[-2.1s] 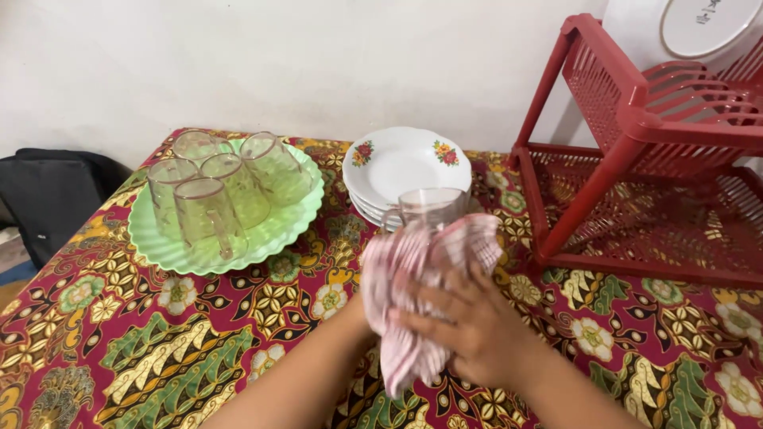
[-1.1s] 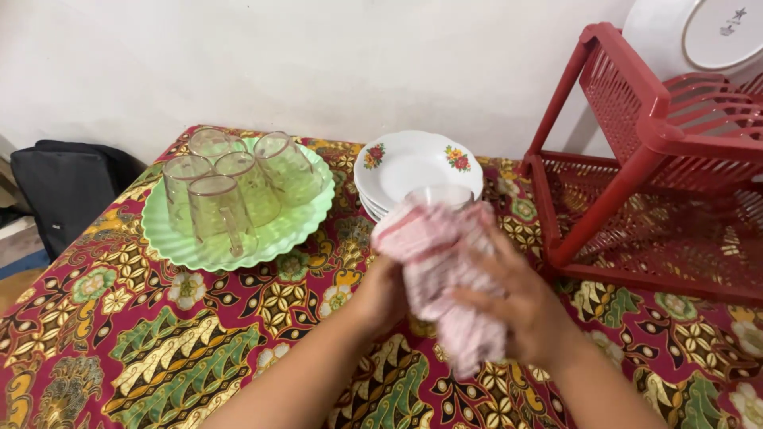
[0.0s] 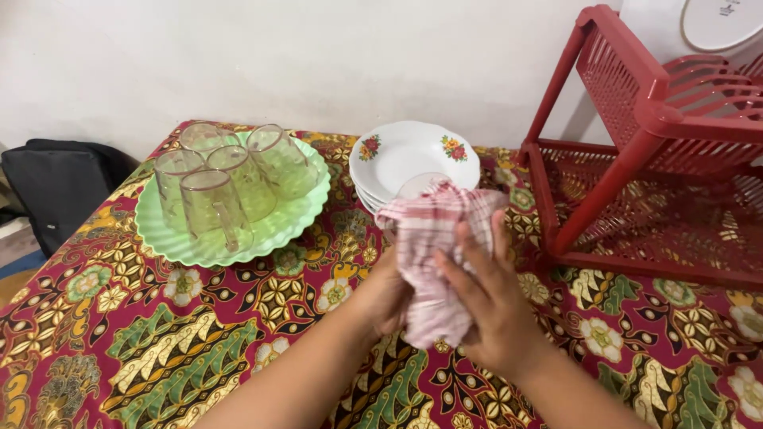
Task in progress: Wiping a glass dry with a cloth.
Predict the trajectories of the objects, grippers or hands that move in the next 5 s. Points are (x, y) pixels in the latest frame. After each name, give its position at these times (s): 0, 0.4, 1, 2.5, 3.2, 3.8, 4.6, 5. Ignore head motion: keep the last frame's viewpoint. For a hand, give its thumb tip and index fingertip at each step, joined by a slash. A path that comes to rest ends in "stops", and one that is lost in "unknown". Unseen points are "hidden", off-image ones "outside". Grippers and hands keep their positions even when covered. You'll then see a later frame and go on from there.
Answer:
clear glass mug: (427, 209) (427, 216) (419, 216) (435, 236) (444, 259) (455, 229) (445, 253) (459, 263)
pink checkered cloth: (436, 253) (480, 246) (453, 249) (478, 250) (499, 253) (429, 294) (526, 224) (517, 241)
left hand: (424, 233)/(450, 216) (428, 234)/(444, 218) (433, 257)/(424, 192) (425, 239)/(431, 193) (453, 268)/(445, 194) (422, 228)/(473, 228) (435, 249)/(449, 217) (479, 308)/(463, 231)
right hand: (427, 308)/(431, 257) (466, 276)/(477, 217) (452, 315)/(444, 272) (466, 298)/(461, 268) (474, 279)/(483, 258) (429, 337)/(414, 322) (502, 274)/(523, 191) (512, 249)/(502, 229)

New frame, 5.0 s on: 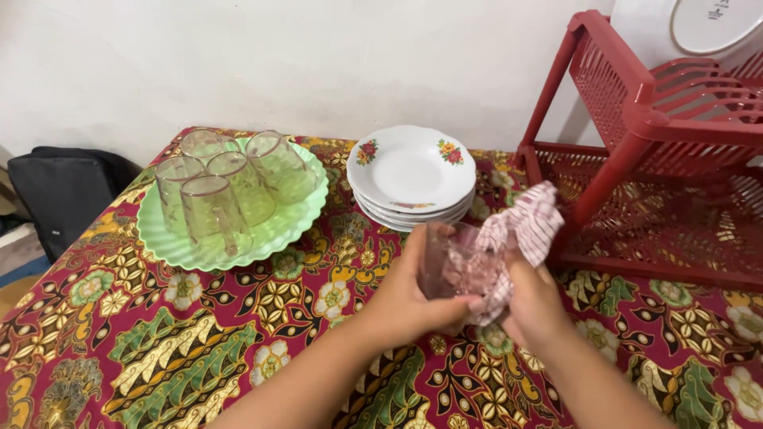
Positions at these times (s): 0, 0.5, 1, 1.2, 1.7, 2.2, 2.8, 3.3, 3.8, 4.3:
clear glass mug: (455, 265) (426, 242) (452, 262) (456, 269) (437, 253) (428, 243) (443, 268) (444, 268) (448, 272) (453, 274)
pink checkered cloth: (515, 243) (467, 264) (500, 270) (524, 267) (431, 303) (424, 301) (501, 224) (506, 223) (490, 237) (497, 227)
left hand: (475, 309)/(460, 233) (439, 262)/(424, 216) (476, 304)/(439, 225) (464, 300)/(455, 228) (410, 235)/(450, 244) (390, 223)/(446, 222) (417, 233)/(465, 255) (407, 224)/(455, 248) (415, 233)/(454, 234) (428, 236)/(459, 241)
right hand: (510, 250)/(500, 231) (466, 307)/(471, 244) (513, 253)/(500, 243) (519, 274)/(512, 257) (426, 339)/(406, 327) (429, 326)/(409, 320) (462, 260)/(469, 219) (458, 268)/(480, 224) (455, 269)/(466, 218) (466, 282)/(474, 219)

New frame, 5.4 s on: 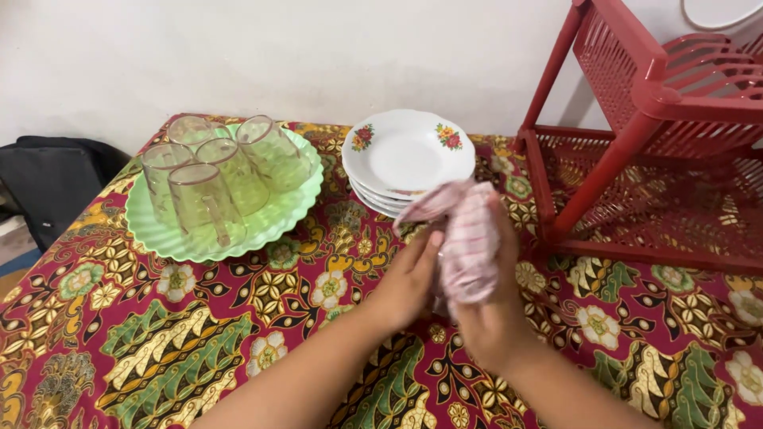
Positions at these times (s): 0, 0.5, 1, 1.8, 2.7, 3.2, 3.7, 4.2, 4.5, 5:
clear glass mug: (442, 262) (440, 267) (434, 231) (423, 230) (436, 237) (461, 263) (407, 220) (447, 271) (436, 247) (451, 267)
pink checkered cloth: (464, 238) (463, 237) (487, 253) (406, 291) (453, 282) (450, 313) (502, 250) (486, 278) (537, 243) (514, 230)
left hand: (439, 217)/(465, 222) (399, 218)/(436, 228) (407, 229)/(438, 227) (417, 257)/(452, 256) (441, 257)/(420, 199) (466, 306)/(445, 216) (438, 250)/(381, 201) (460, 284)/(435, 208) (465, 268)/(436, 208) (453, 256)/(455, 221)
right hand: (448, 266)/(474, 202) (456, 270)/(467, 218) (548, 243)/(502, 221) (404, 342)/(396, 289) (475, 267)/(439, 246) (473, 269)/(442, 263) (524, 243)/(489, 214) (503, 247)/(483, 238) (526, 251)/(523, 226) (493, 268)/(507, 215)

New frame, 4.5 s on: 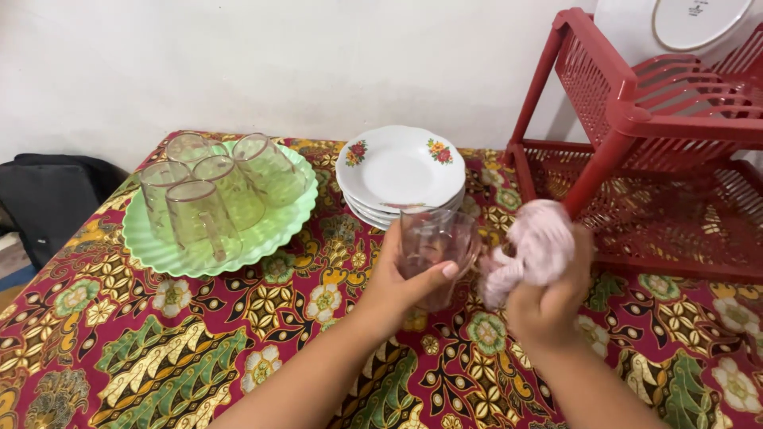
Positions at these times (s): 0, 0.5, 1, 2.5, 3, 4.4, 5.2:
clear glass mug: (434, 255) (449, 274) (444, 260) (479, 256) (443, 248) (434, 221) (438, 216)
pink checkered cloth: (531, 250) (508, 237) (476, 300) (585, 244) (482, 238) (412, 266) (459, 269)
left hand: (463, 274)/(434, 218) (451, 263)/(452, 230) (481, 308)/(460, 244) (471, 294)/(461, 249) (453, 270)/(439, 275) (427, 270)/(439, 251) (428, 256)/(424, 247)
right hand: (521, 258)/(517, 234) (489, 273)/(501, 223) (485, 237)/(458, 242) (587, 255)/(577, 225) (475, 279)/(486, 274) (440, 319)/(417, 288) (463, 269)/(458, 250)

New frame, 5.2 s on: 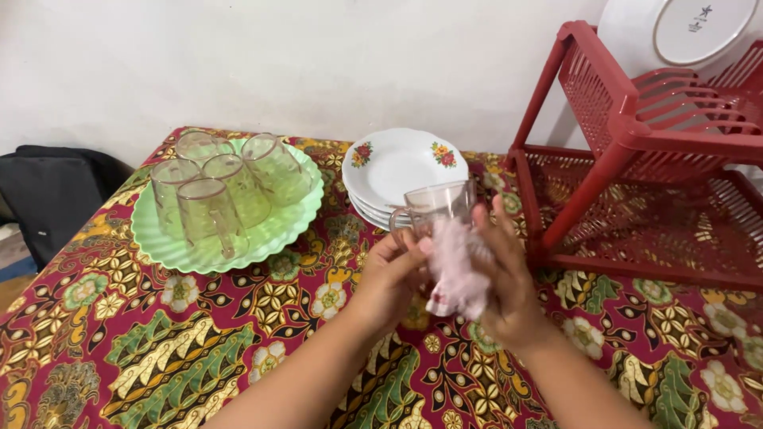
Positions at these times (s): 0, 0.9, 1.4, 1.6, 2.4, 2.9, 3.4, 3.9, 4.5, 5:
clear glass mug: (438, 216) (433, 217) (465, 250) (464, 262) (458, 242) (453, 253) (431, 230) (445, 245) (419, 229) (418, 236)
pink checkered cloth: (458, 268) (458, 259) (462, 283) (501, 272) (458, 296) (496, 257) (453, 262) (436, 271) (431, 271) (443, 260)
left hand: (428, 255)/(424, 246) (424, 260)/(411, 252) (437, 272)/(443, 271) (448, 254)/(427, 276) (432, 249)/(433, 265) (432, 250)/(421, 266) (407, 238)/(425, 248) (422, 263)/(427, 260) (384, 222)/(421, 212) (413, 241)/(426, 210)
right hand: (462, 269)/(458, 249) (492, 263)/(487, 221) (460, 287)/(463, 229) (467, 272)/(475, 257) (462, 277)/(481, 277) (467, 279)/(492, 260) (431, 304)/(438, 292) (422, 309)/(414, 297) (429, 307)/(427, 297) (451, 299)/(443, 292)

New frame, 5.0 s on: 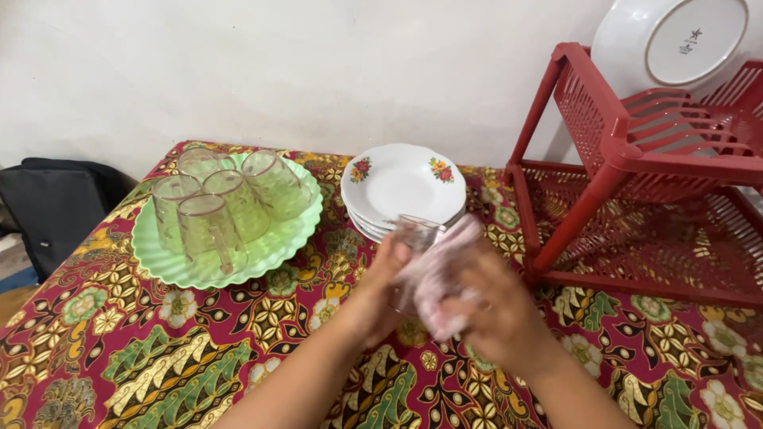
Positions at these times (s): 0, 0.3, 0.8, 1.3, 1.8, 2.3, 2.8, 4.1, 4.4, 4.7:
clear glass mug: (416, 250) (425, 250) (418, 245) (415, 242) (419, 251) (413, 243) (414, 250) (440, 287) (449, 288) (420, 252)
pink checkered cloth: (441, 274) (405, 312) (418, 299) (438, 289) (474, 279) (447, 280) (474, 268) (505, 240) (481, 296) (467, 262)
left hand: (411, 256)/(424, 224) (403, 244)/(409, 238) (395, 243)/(440, 250) (396, 240)/(438, 245) (416, 248)/(444, 256) (394, 236)/(449, 249) (395, 240)/(433, 243) (416, 284)/(458, 243) (431, 283)/(427, 248) (404, 250)/(407, 235)
right hand: (449, 312)/(441, 306) (410, 346)/(398, 341) (423, 331)/(419, 327) (442, 328)/(431, 317) (459, 304)/(459, 297) (450, 316)/(451, 310) (471, 293)/(477, 276) (499, 281)/(490, 254) (500, 273)/(475, 248) (501, 280)/(475, 244)

